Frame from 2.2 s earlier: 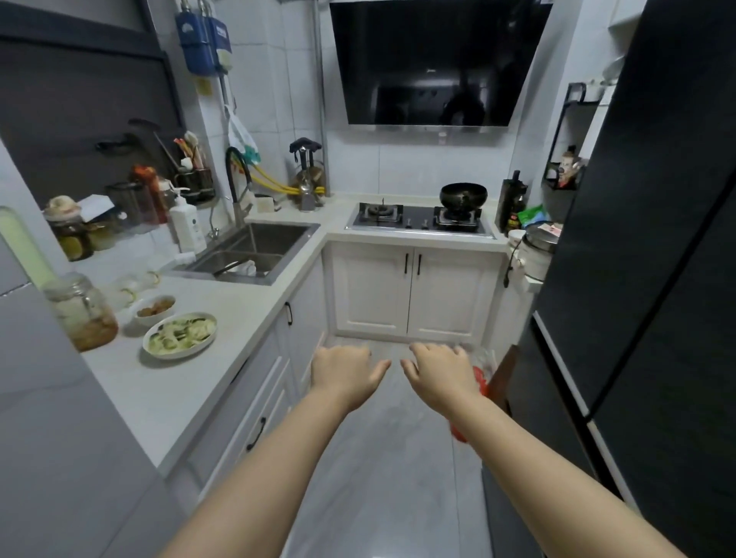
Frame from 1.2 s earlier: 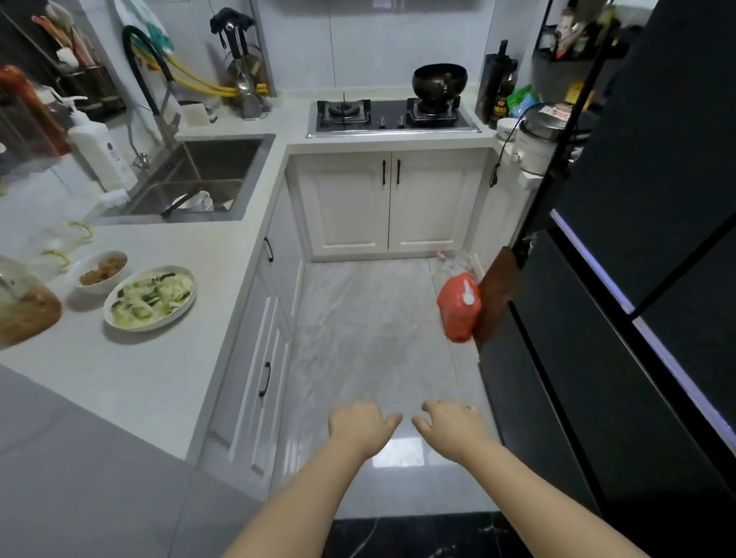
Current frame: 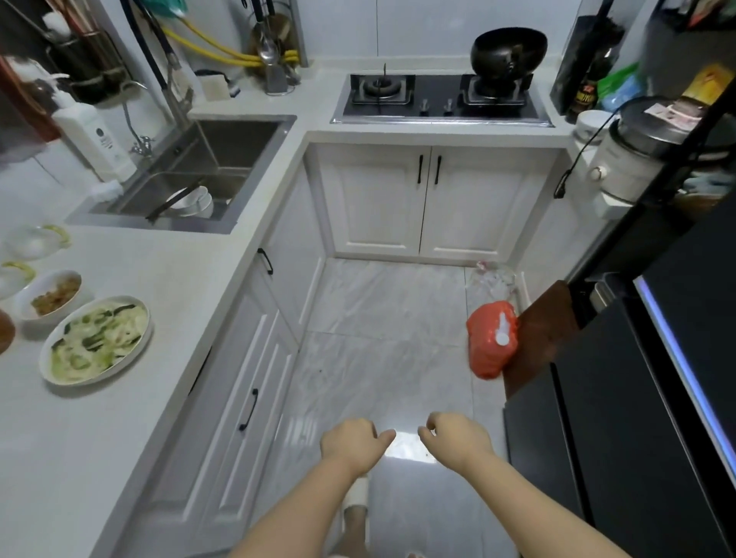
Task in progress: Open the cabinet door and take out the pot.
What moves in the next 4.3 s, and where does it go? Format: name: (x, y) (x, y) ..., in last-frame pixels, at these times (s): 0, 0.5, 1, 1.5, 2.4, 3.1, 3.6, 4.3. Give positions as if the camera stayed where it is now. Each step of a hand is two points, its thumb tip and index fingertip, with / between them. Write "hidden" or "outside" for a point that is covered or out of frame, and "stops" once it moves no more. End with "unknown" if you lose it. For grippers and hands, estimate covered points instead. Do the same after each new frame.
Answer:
left hand: (391, 428)/(371, 445) (374, 334)/(359, 348) (396, 277)/(383, 292) (420, 225)/(408, 240) (405, 165)/(398, 178) (421, 149)/(414, 155) (417, 158)/(418, 172) (416, 170)/(419, 181)
right hand: (425, 423)/(432, 429) (395, 330)/(403, 341) (417, 277)/(421, 287) (438, 225)/(443, 235) (422, 170)/(426, 179) (424, 155)/(428, 154) (419, 169)/(422, 165) (421, 158)/(420, 153)

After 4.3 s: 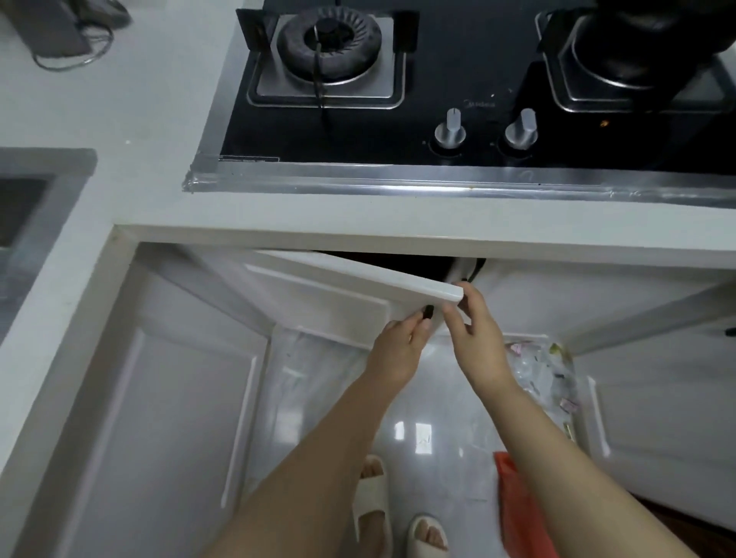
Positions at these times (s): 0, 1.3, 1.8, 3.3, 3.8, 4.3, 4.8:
white cabinet door with black handle: (339, 297) (242, 357) (200, 376) (134, 392) (159, 427) stops
left hand: (429, 318)/(433, 321) (280, 486)/(290, 470) (171, 548)/(170, 472) (215, 437)/(204, 426) (333, 346)/(325, 342) (337, 309)/(328, 307) (331, 284)/(317, 285)
right hand: (445, 302)/(442, 283) (274, 553)/(263, 521) outside/(166, 546) (283, 444)/(282, 415) (365, 349)/(368, 338) (357, 312)/(366, 311) (359, 298)/(379, 293)

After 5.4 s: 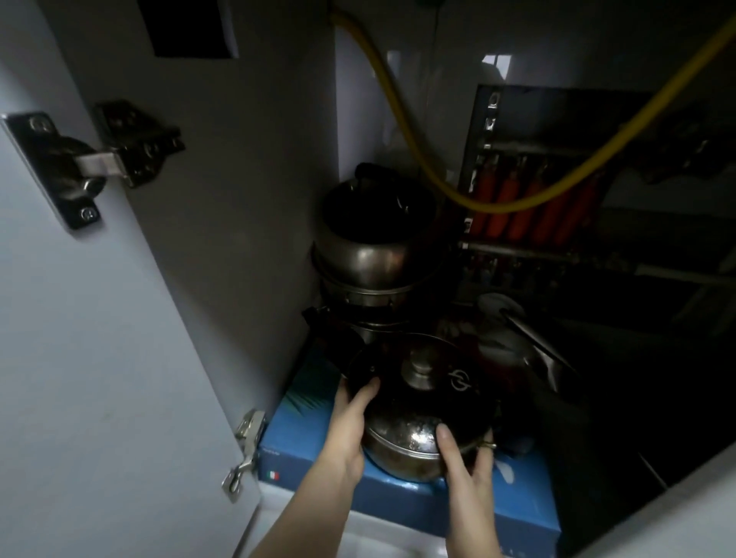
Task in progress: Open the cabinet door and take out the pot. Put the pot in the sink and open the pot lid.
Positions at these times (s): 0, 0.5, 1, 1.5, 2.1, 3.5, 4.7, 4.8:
steel pot with two black handles: (416, 431) (427, 514) hidden hidden hidden hidden outside outside
brown glass pot lid with steel knob: (421, 385) (426, 433) hidden hidden hidden hidden outside outside
left hand: (383, 381)/(369, 362) (367, 443)/(349, 398) unknown
right hand: (438, 429)/(481, 409) (476, 513)/(528, 449) unknown

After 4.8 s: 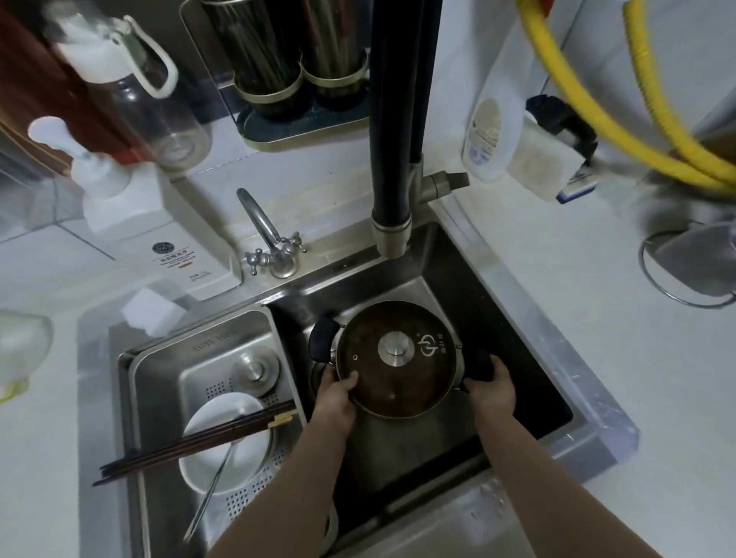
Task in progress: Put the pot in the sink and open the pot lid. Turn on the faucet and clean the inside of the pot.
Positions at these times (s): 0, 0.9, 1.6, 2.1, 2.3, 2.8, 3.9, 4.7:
brown glass pot lid with steel knob: (397, 358) (401, 356) (464, 330) (613, 319) (629, 315) (634, 312) (615, 321) (615, 321)
left hand: (359, 375)/(349, 354) (409, 358)/(401, 326) (479, 316)/(461, 279) (632, 321)/(598, 242) (645, 317)/(613, 235) (648, 309)/(612, 248) (385, 374)/(386, 374) (377, 379)/(380, 378)
right hand: (467, 378)/(492, 357) (425, 381)/(428, 354) (472, 347)/(498, 302) (609, 346)/(654, 313) (612, 348)/(656, 311) (615, 346)/(660, 311) (467, 181)/(463, 186) (473, 181)/(464, 187)

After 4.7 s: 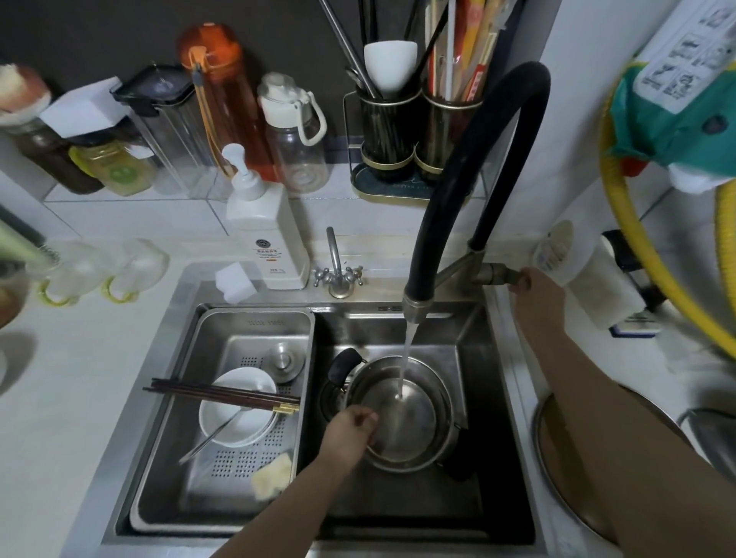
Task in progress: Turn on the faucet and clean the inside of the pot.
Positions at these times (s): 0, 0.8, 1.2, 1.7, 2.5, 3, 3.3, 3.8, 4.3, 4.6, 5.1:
steel pot with two black handles: (399, 413) (398, 410) (405, 405) (399, 386) (371, 378) (371, 386) (364, 406) (380, 411) (392, 425) (398, 401) (393, 409)
left hand: (372, 416)/(375, 416) (365, 436)/(349, 407) (367, 428)/(359, 397) (364, 408)/(354, 377) (266, 324)/(276, 347) (266, 320)/(277, 357) (268, 367)/(278, 369) (278, 360)/(293, 356) (290, 367)/(301, 365) (294, 343)/(304, 340) (291, 352)/(302, 352)
right hand: (522, 285)/(513, 286) (407, 462)/(421, 465) (414, 455)/(419, 459) (418, 434)/(433, 438) (421, 423)/(454, 408) (473, 377)/(472, 372) (466, 411)/(479, 397) (496, 428)/(508, 411) (509, 448)/(517, 431) (516, 425)/(522, 409) (517, 427)/(523, 412)

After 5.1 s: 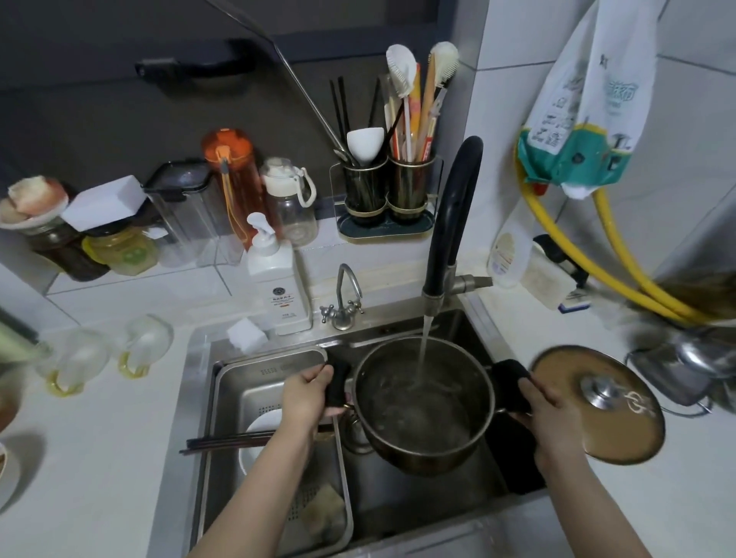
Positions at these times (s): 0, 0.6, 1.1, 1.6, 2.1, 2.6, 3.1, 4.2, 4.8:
steel pot with two black handles: (422, 402) (437, 409) (440, 407) (401, 383) (384, 385) (420, 406) (433, 399) (408, 412) (415, 419)
left hand: (330, 371)/(338, 370) (344, 375)/(348, 372) (343, 374)/(348, 374) (320, 353)/(317, 350) (331, 356)/(327, 354) (418, 355)/(414, 339) (431, 343)/(423, 330) (389, 342)/(384, 332) (432, 376)/(427, 352)
right hand: (521, 379)/(521, 371) (538, 394)/(537, 383) (542, 400)/(539, 390) (482, 385)/(493, 368) (450, 386)/(460, 381) (439, 344)/(433, 332) (435, 334)/(430, 322) (448, 357)/(438, 359) (438, 363)/(435, 346)

